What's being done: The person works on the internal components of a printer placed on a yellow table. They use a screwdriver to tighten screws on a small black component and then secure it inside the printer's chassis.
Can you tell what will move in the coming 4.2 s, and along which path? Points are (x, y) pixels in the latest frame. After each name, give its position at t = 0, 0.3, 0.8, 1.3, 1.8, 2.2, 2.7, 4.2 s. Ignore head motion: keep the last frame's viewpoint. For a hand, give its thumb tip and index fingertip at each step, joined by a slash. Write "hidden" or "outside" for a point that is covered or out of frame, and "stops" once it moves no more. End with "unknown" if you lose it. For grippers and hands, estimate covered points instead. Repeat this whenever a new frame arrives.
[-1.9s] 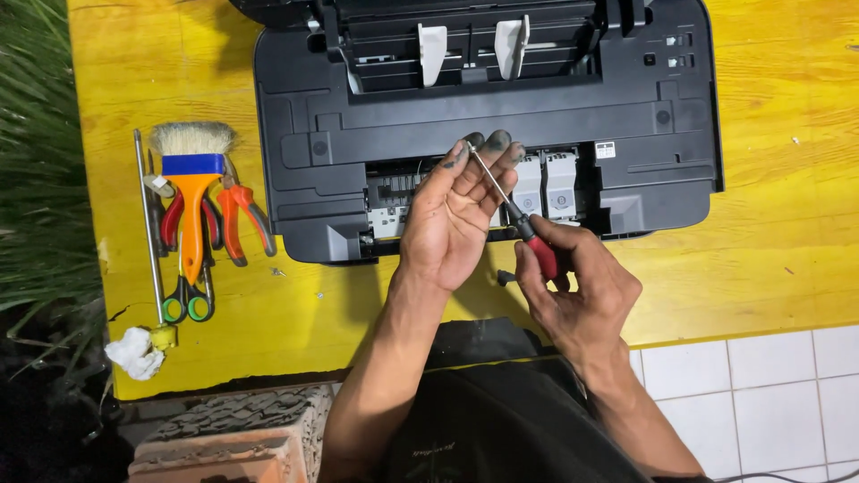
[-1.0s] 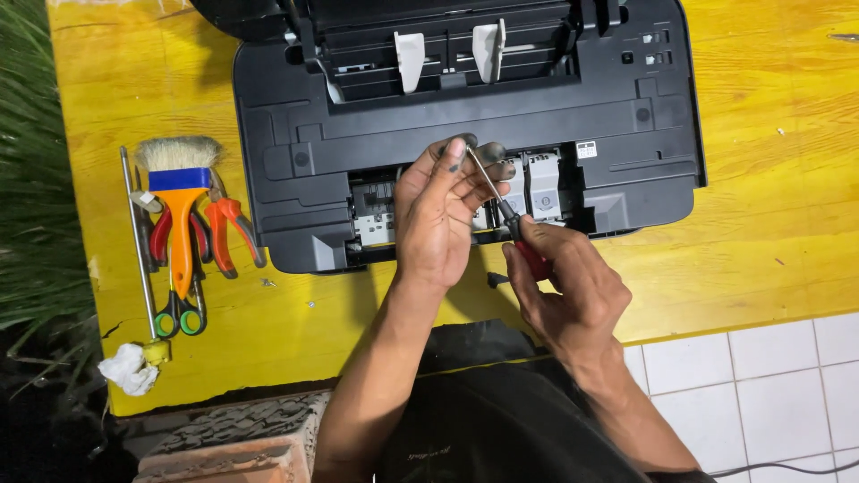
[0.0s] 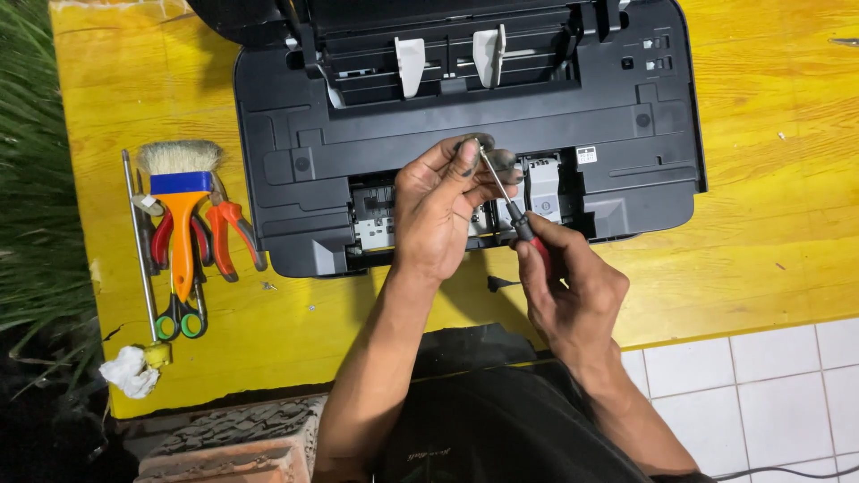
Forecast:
red-handled screwdriver: (522, 227) (549, 196) (659, 95) (684, 35) (691, 18) (699, 3) (701, 4) outside
small silver screw: (478, 144) (527, 98) hidden hidden hidden hidden hidden hidden
left hand: (473, 148)/(489, 142) (523, 100)/(534, 95) outside outside outside outside outside outside
right hand: (530, 240)/(527, 222) (543, 220)/(559, 188) (647, 134)/(682, 105) (687, 66)/(716, 38) (697, 47)/(725, 20) (709, 32)/outside (710, 31)/outside (720, 35)/outside

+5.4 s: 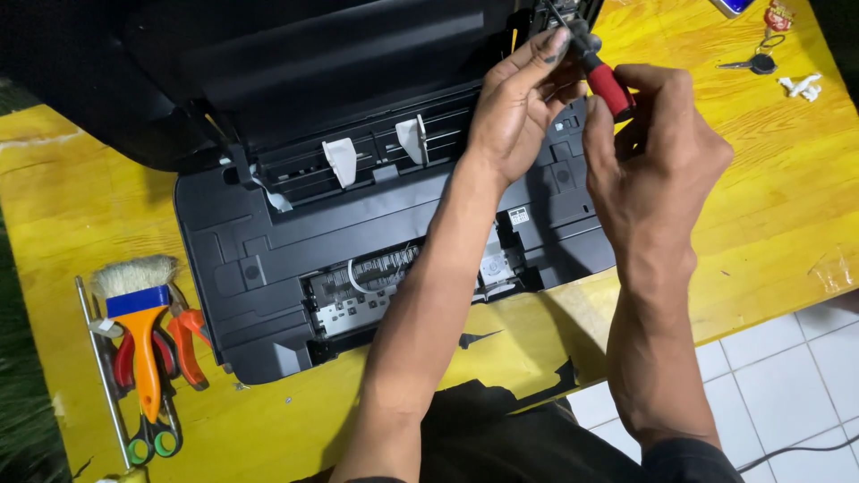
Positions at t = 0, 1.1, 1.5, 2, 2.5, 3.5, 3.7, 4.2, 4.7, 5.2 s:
red-handled screwdriver: (592, 62) (586, 73) (578, 80) (584, 78) (575, 80) (584, 73) (585, 76) (580, 72) stops
left hand: (561, 45)/(574, 33) (554, 40)/(581, 31) (557, 42)/(569, 39) (563, 51)/(573, 49) (562, 42)/(575, 42) (567, 42)/(583, 37) (575, 46)/(594, 38) (576, 55)/(594, 38) (568, 47)/(589, 37) (568, 43)/(594, 38)
right hand: (606, 93)/(624, 81) (599, 103)/(620, 102) (574, 127)/(605, 90) (572, 130)/(621, 81) (574, 125)/(602, 88) (582, 108)/(611, 81) (592, 97)/(608, 97) (590, 100)/(601, 116) (593, 100)/(606, 114) (592, 96)/(607, 101)

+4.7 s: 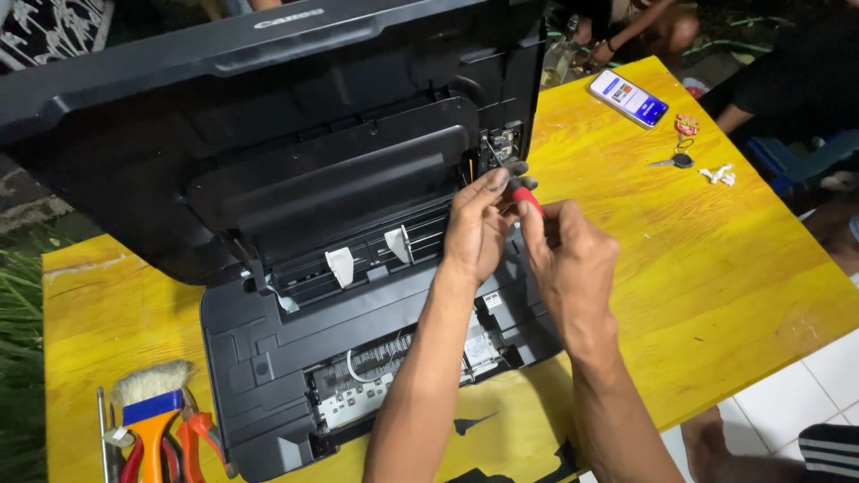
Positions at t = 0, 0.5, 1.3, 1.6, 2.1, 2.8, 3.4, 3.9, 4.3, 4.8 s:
red-handled screwdriver: (518, 189) (517, 185) (518, 184) (517, 188) (520, 189) (524, 185) (521, 186) (520, 185) (513, 184) (504, 171)
left hand: (504, 172)/(520, 164) (503, 170)/(524, 164) (509, 173)/(520, 171) (507, 176)/(524, 171) (515, 176)/(522, 175) (515, 178)/(519, 174) (516, 170)/(527, 173) (490, 177)/(489, 163) (492, 195)/(463, 157) (500, 201)/(465, 159)
right hand: (528, 208)/(540, 216) (526, 205)/(538, 208) (519, 214)/(536, 185) (523, 210)/(537, 210) (525, 212)/(537, 202) (526, 204)/(541, 186) (514, 213)/(549, 175) (528, 201)/(536, 189) (508, 198)/(516, 171) (504, 185)/(505, 163)

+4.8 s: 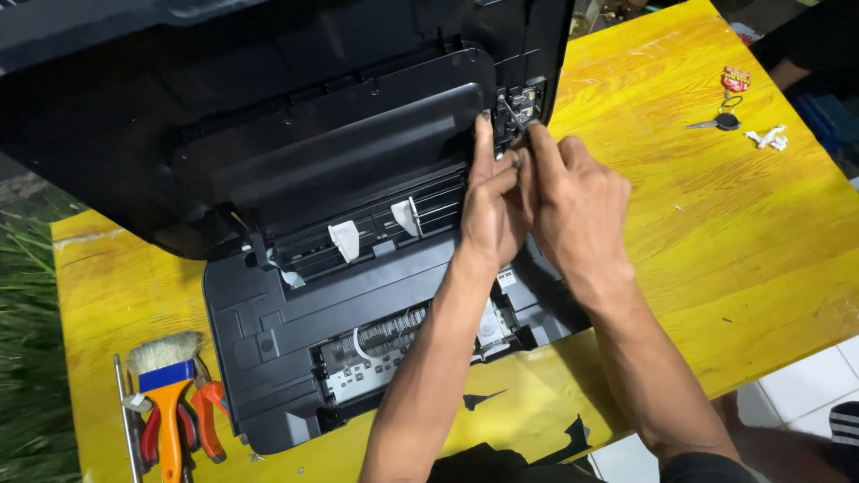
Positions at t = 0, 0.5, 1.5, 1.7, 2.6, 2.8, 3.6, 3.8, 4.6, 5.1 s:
red-handled screwdriver: (528, 138) (530, 127) (516, 118) (511, 116) (519, 122) (524, 124) (530, 149) (535, 174) (490, 232) (430, 359)
left hand: (521, 170)/(483, 122) (522, 181)/(483, 112) (518, 200)/(486, 118) (518, 199)/(486, 124) (520, 199)/(487, 120) (518, 201)/(485, 113) (512, 186)/(490, 107) (517, 177)/(491, 107) (478, 210)/(465, 171) (407, 314)/(405, 305)
right hand: (526, 154)/(528, 128) (544, 124)/(541, 140) (526, 146)/(522, 120) (525, 158)/(516, 118) (527, 143)/(525, 131) (530, 129)/(534, 121) (537, 154)/(529, 137) (535, 171)/(530, 152) (485, 237)/(476, 218) (426, 361)/(420, 324)

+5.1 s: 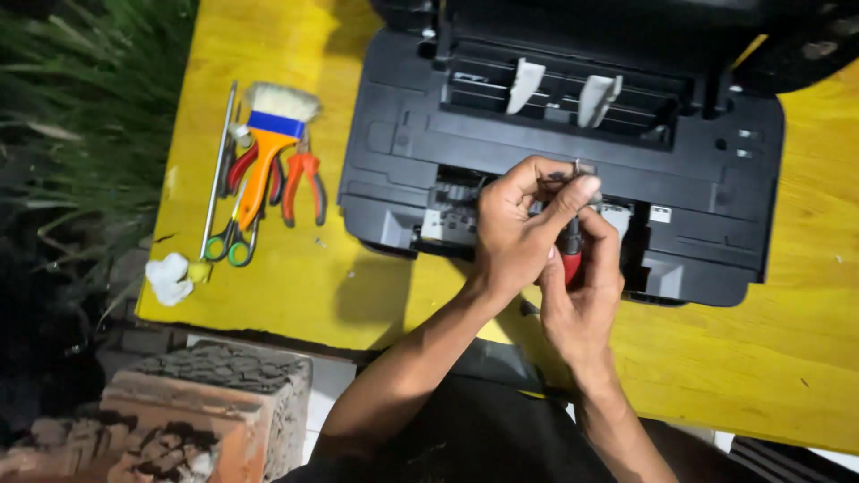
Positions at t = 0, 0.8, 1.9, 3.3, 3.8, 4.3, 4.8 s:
red-handled screwdriver: (572, 239) (452, 267) (419, 305) (493, 309) (511, 309) (576, 292) (639, 282)
small silver screw: (350, 274) hidden (359, 274) (442, 251) (464, 256) (553, 227) (635, 212)
left hand: (593, 179)/(591, 172) (408, 240)/(412, 221) (357, 278)/(351, 267) (437, 254)/(447, 246) (460, 256)/(471, 249) (553, 226)/(567, 222) (637, 214)/(653, 214)
right hand: (556, 241)/(575, 203) (449, 278)/(444, 267) (417, 317)/(412, 302) (485, 313)/(489, 294) (509, 319)/(512, 294) (576, 303)/(583, 277) (648, 290)/(653, 266)

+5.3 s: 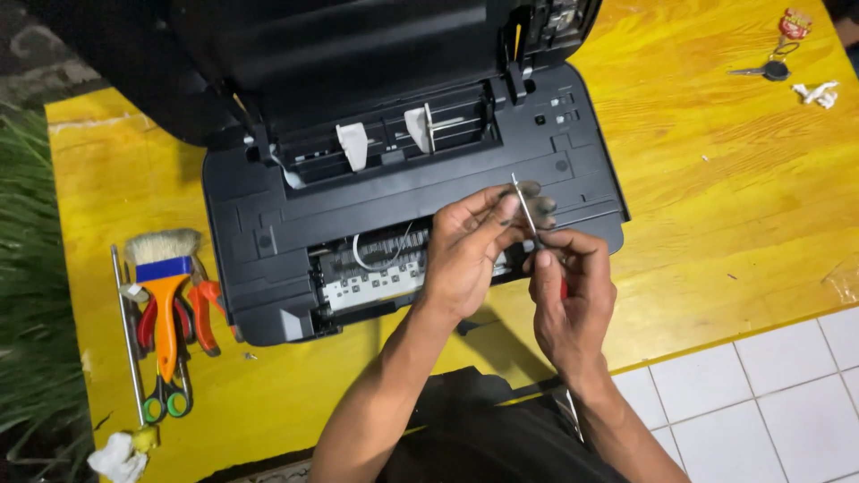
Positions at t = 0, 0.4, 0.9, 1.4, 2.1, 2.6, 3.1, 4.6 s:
red-handled screwdriver: (541, 247) (549, 246) (558, 235) (556, 231) (560, 233) (576, 156) (566, 120) (556, 105)
small silver screw: (514, 177) (527, 183) (535, 167) (532, 170) (530, 164) (562, 64) (536, 48) (529, 35)
left hand: (518, 195)/(531, 185) (525, 178)/(539, 174) (547, 183)/(557, 176) (529, 161)/(550, 158) (519, 158)/(554, 164) (567, 86)/(577, 86) (545, 71)/(559, 66) (543, 66)/(556, 67)
right hand: (549, 251)/(549, 234) (557, 251)/(556, 237) (568, 236)/(565, 221) (563, 231)/(563, 220) (558, 232)/(564, 220) (574, 189)/(594, 155) (570, 141)/(578, 119) (559, 139)/(578, 111)

